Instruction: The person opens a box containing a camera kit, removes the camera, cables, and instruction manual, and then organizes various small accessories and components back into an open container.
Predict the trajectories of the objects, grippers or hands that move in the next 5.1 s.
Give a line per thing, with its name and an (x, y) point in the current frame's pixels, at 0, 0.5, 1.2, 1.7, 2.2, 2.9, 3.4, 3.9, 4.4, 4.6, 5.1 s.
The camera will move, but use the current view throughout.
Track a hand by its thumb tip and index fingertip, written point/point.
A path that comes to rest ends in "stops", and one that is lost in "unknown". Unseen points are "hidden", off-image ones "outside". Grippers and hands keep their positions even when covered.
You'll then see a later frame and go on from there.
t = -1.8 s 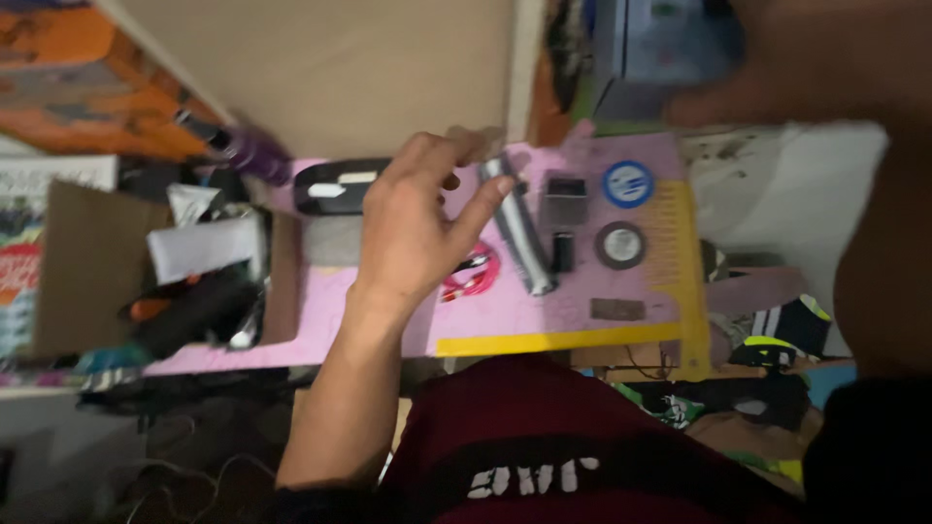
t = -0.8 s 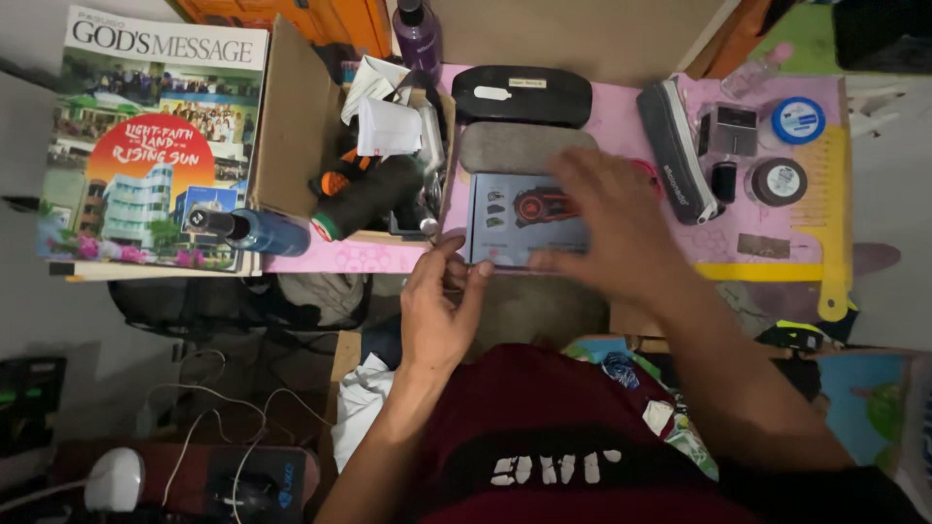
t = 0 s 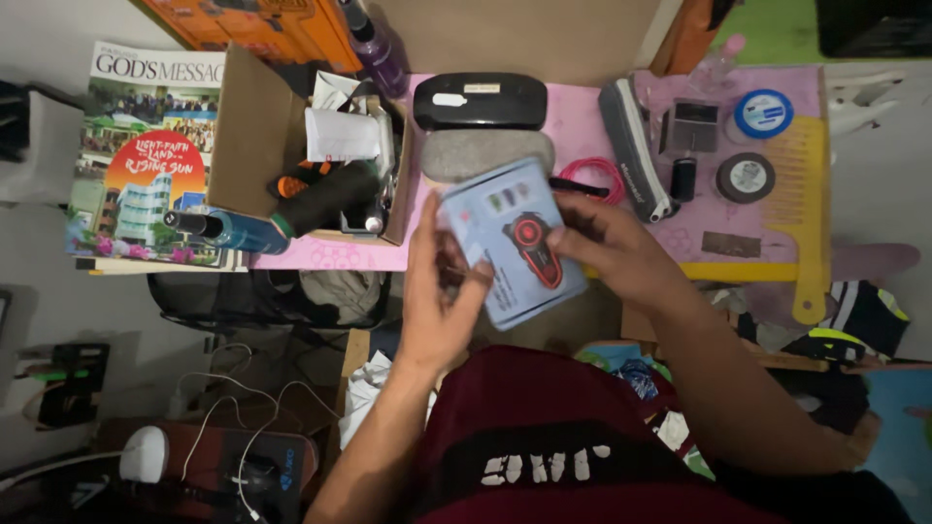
light blue headset box: (513, 243) (500, 236) (510, 242) (504, 262) (471, 205) (480, 177) (489, 165) (492, 159) (504, 178) (472, 162) (472, 162)
gray and white user's manual: hidden hidden hidden hidden (494, 231) (494, 231) (532, 220) (531, 233) (487, 171) (474, 156) (599, 224)
left hand: (490, 267)/(435, 193) (514, 307)/(455, 221) (526, 377)/(498, 243) (504, 335)/(485, 262) (421, 190)/(364, 145) (398, 105)/(384, 68) (503, 234)/(552, 205) (496, 244)/(545, 193) (452, 166)/(458, 153) (449, 161)/(446, 144) (480, 209)/(479, 196)
right hand: (551, 239)/(533, 209) (517, 274)/(536, 227) (539, 271)/(531, 265) (605, 269)/(540, 247) (541, 274)/(532, 233) (543, 255)/(534, 243) (547, 253)/(554, 241) (546, 249)/(554, 238) (545, 248)/(552, 236) (551, 228)/(568, 195) (625, 234)/(609, 208)

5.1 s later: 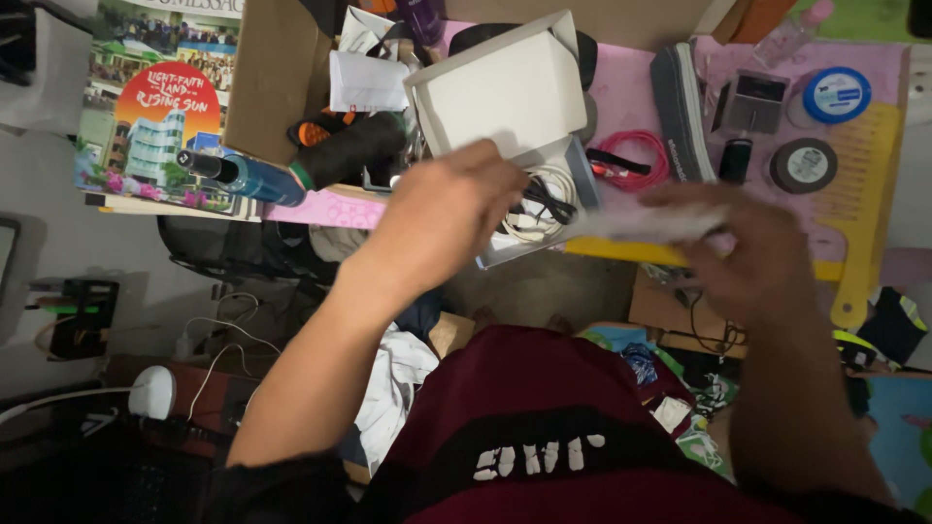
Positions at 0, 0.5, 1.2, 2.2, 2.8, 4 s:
gray and white user's manual: (644, 223) (562, 309) (560, 303) (561, 302) (714, 151) (799, 188)
coiled white cable: (542, 204) (554, 199) (534, 158) (524, 157) (578, 165) (652, 186)
left hand: (514, 194)/(514, 180) (512, 233)/(516, 219) (507, 162)/(493, 159) (483, 151)/(486, 162) (531, 207)/(545, 169) (531, 228)/(539, 212)
right hand: (670, 235)/(657, 205) (604, 308)/(587, 287) (603, 306)/(585, 285) (606, 305)/(586, 285) (715, 176)/(672, 169) (790, 208)/(764, 206)

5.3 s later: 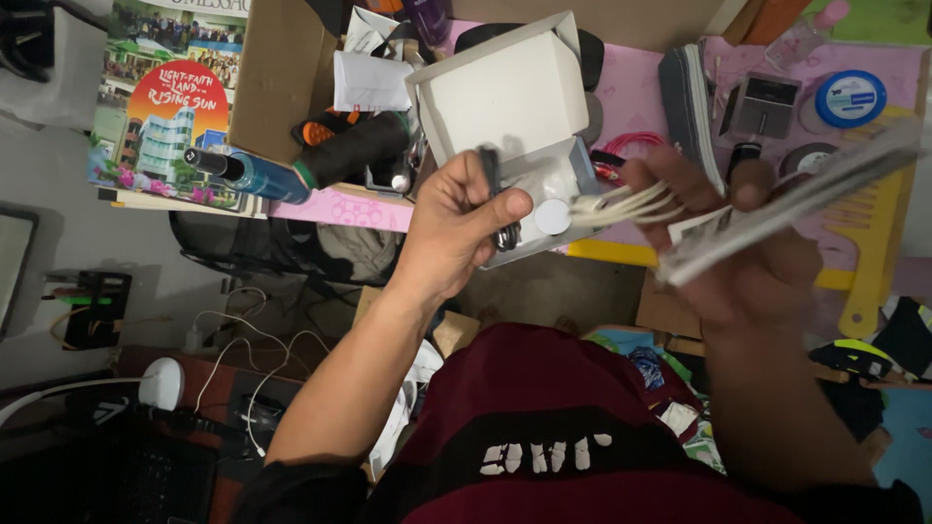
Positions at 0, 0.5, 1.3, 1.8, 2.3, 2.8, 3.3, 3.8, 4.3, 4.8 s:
gray and white user's manual: (789, 204) (778, 205) (782, 202) (794, 207) (811, 204) (815, 204) (810, 201) (768, 192) (725, 156) (670, 160)
small white manual with headset picture: (702, 229) (681, 244) (690, 240) (720, 232) (727, 235) (726, 236) (732, 229) (740, 174) (679, 163) (602, 208)
coiled white cable: (626, 207) (606, 228) (614, 222) (638, 210) (646, 213) (647, 211) (648, 212) (603, 232) (490, 168) (535, 207)
short black cable: (498, 201) (485, 202) (502, 204) (412, 175) (557, 180) (531, 196) stops
black round pad: (490, 214) (490, 214) (490, 214) (490, 214) (493, 202) (495, 192) (497, 183) (482, 224) (469, 228) (469, 228)
left hand: (521, 193)/(489, 198) (516, 169)/(505, 205) (515, 226)/(502, 173) (437, 193)/(394, 107) (551, 202)/(564, 147) (486, 207)/(485, 196) (500, 212)/(501, 156) (517, 224)/(511, 178) (427, 162)/(425, 127) (503, 194)/(510, 169)
right hand: (782, 221)/(745, 213) (763, 219)/(719, 222) (772, 212)/(729, 220) (789, 212)/(754, 212) (795, 223)/(768, 211) (797, 223)/(768, 213) (807, 214)/(783, 204) (765, 204)/(710, 218) (712, 187)/(665, 168) (684, 186)/(672, 152)

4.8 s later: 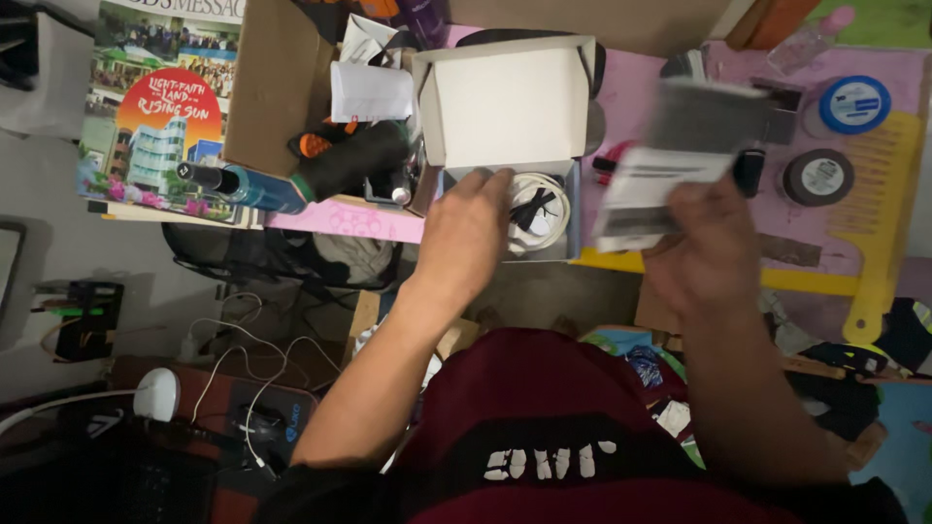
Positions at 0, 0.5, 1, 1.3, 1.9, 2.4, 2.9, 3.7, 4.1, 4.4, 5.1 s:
gray and white user's manual: (674, 164) (531, 172) (528, 178) (418, 138) (388, 159) (410, 231) (471, 210) (500, 186) (517, 178) (500, 164) (503, 167)
small white manual with headset picture: (586, 224) (540, 255) (540, 261) (543, 186) (484, 214) (457, 282) stops
coiled white cable: (536, 213) (524, 220) (511, 228) (502, 233) (502, 233) hidden hidden hidden hidden hidden hidden
left hand: (503, 199)/(510, 174) (485, 193)/(480, 158) (481, 194)/(475, 185) (389, 181)/(380, 178) (352, 195)/(348, 196) (375, 196)/(413, 166) (446, 253)/(441, 137) (423, 196)/(468, 214) (486, 228)/(463, 188) (467, 217)/(430, 159) (465, 216)/(442, 171)
right hand: (689, 191)/(676, 156) (558, 196)/(547, 176) (565, 212)/(562, 209) (585, 192)/(567, 195) (541, 192)/(533, 180) (508, 245)/(506, 193) (501, 299)/(498, 199) (555, 195)/(512, 179) (564, 186)/(520, 172) (571, 182)/(521, 171) (538, 209)/(522, 191)

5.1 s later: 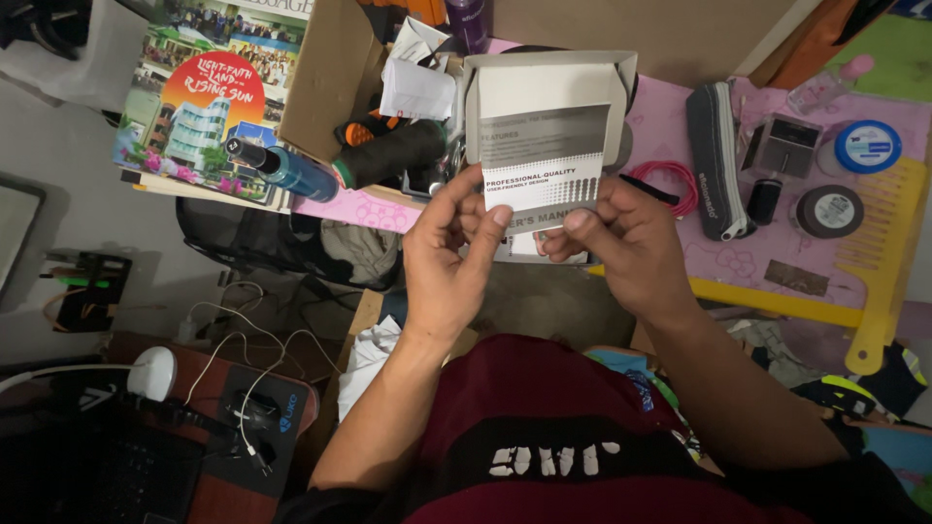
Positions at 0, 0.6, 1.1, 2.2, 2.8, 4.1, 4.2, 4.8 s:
light blue headset box: (548, 90) (548, 90) (548, 90) (548, 90) (548, 90) (537, 228) (538, 229) (549, 243)
gray and white user's manual: (543, 169) (527, 192) (547, 214) (536, 211) (536, 211) hidden hidden hidden
left hand: (505, 211)/(486, 167) (459, 202)/(461, 182) (513, 180)/(542, 156) (516, 84)/(519, 17) (474, 121)/(448, 68) (491, 294)/(462, 220) (494, 297)/(466, 226) (482, 294)/(471, 249)
right hand: (575, 211)/(558, 194) (618, 193)/(618, 166) (566, 260)/(581, 215) (560, 270)/(575, 223) (662, 146)/(665, 94) (594, 310)/(600, 226) (582, 332)/(604, 227) (584, 332)/(604, 258)

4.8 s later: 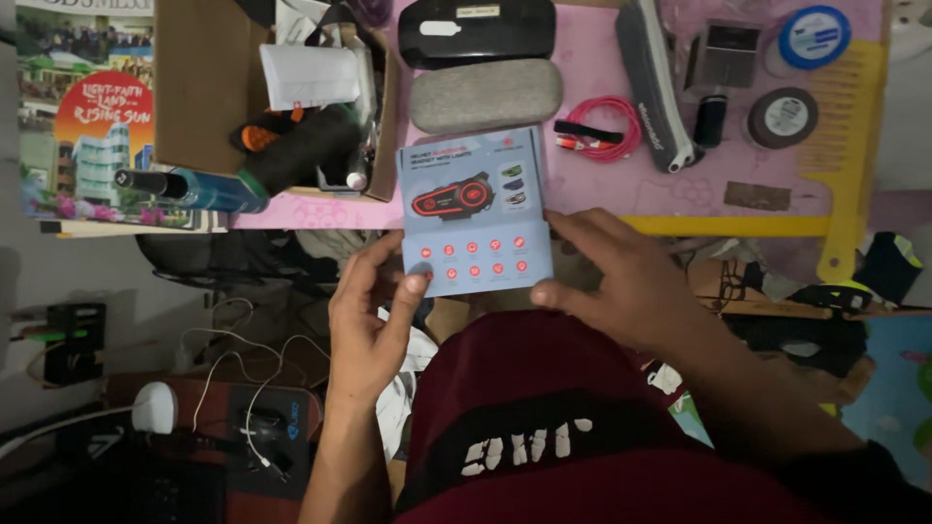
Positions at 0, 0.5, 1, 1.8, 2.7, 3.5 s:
light blue headset box: (475, 211) (470, 205) (468, 198) (473, 180) (545, 180) outside
left hand: (423, 278)/(403, 234) (422, 261)/(409, 229) (415, 254)/(403, 219) (426, 239)/(397, 199) (478, 258)/(440, 190) outside
right hand: (534, 296)/(542, 214) (529, 281)/(542, 205) (529, 277)/(542, 203) (535, 248)/(552, 168) (607, 266)/(662, 111) outside

